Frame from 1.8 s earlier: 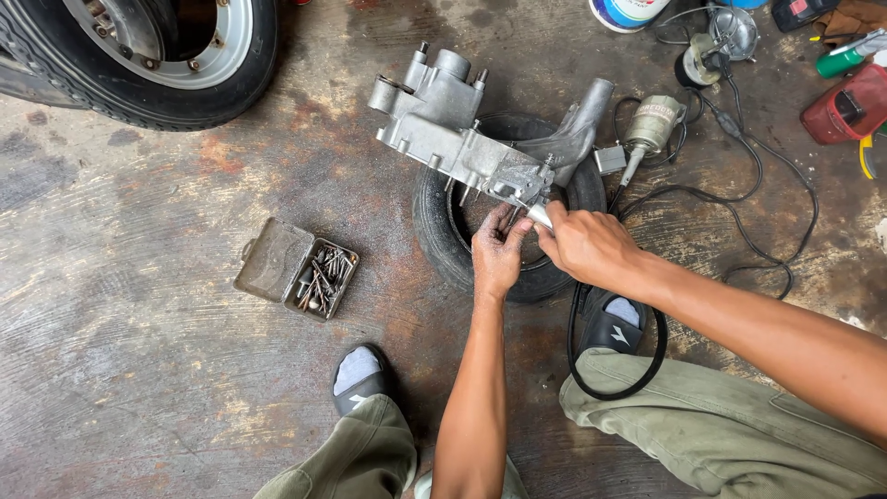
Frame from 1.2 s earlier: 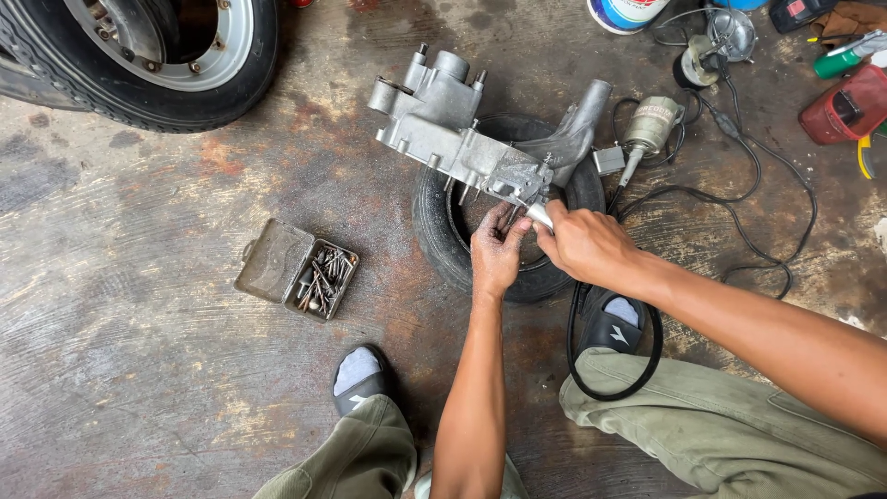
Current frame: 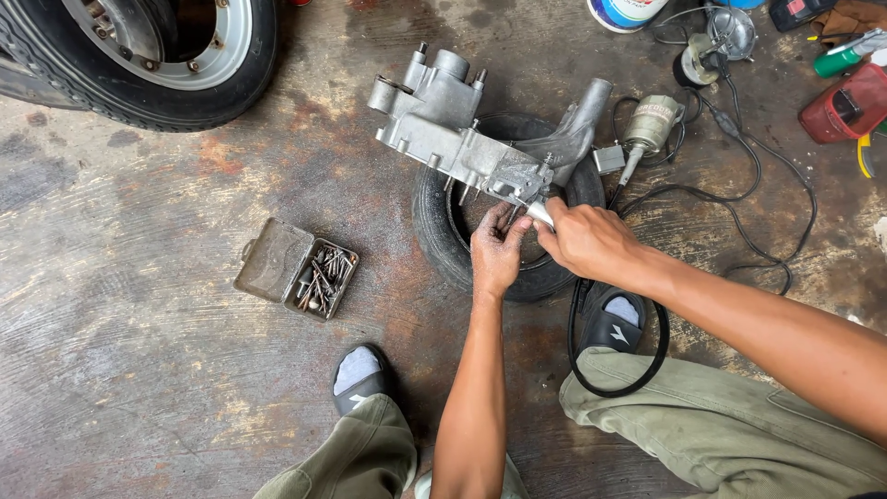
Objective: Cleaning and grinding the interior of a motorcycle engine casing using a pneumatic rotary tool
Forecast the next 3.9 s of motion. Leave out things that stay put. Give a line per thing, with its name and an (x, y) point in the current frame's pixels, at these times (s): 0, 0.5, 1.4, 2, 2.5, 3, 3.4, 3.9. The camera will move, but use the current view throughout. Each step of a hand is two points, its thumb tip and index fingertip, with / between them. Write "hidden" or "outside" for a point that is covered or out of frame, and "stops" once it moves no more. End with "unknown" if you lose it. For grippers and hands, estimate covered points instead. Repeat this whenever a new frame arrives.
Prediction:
silver rotary grinder handpiece with black flexible hose: (543, 215) (544, 214) (544, 217) (545, 216) (573, 202) (563, 216) (554, 212) (551, 213)
right hand: (548, 228)/(557, 226) (547, 227)/(556, 224) (546, 233)/(559, 227) (547, 230)/(558, 226) (567, 211)/(571, 210) (561, 224)/(565, 219) (553, 221)/(563, 218) (552, 223)/(563, 220)

